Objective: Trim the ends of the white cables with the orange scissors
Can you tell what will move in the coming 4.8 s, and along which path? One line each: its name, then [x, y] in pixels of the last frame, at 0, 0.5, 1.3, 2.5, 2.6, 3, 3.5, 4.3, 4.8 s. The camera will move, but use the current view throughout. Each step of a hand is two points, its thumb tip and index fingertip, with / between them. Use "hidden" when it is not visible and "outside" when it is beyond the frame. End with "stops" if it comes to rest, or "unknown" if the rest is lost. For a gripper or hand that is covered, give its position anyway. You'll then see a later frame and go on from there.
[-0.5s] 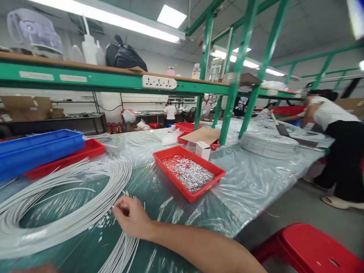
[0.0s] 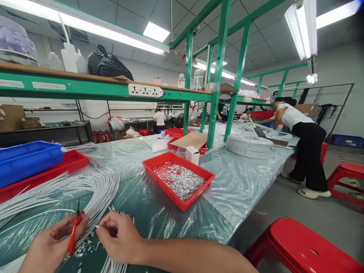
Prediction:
orange-handled scissors: hidden [76, 235] [64, 244] [57, 247] [58, 249] [59, 244] [60, 249] [53, 252] [55, 249]
white cable: [124, 268] outside outside outside outside outside hidden hidden hidden
right hand: [98, 231]/[98, 231] [93, 236]/[94, 238] [95, 235]/[94, 239] unknown

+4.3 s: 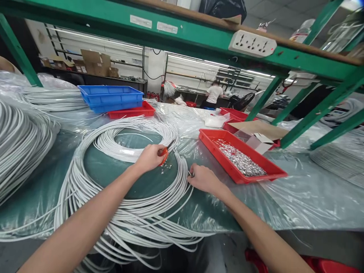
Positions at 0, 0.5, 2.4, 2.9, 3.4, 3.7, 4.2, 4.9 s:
orange-handled scissors: [166, 155] [166, 154] [173, 155] [172, 161] [168, 157] [170, 160] stops
white cable: [183, 205] [188, 191] [192, 186] [192, 186] [192, 186] [192, 186] [191, 186] [191, 183]
left hand: [167, 154]/[161, 158] [167, 154]/[161, 158] [170, 166]/[168, 163] [168, 164]/[170, 164] [170, 162]/[171, 164] [170, 163]/[168, 167] [171, 160]/[170, 163] [171, 164]/[170, 168]
right hand: [192, 176]/[192, 174] [182, 159]/[183, 154] unknown

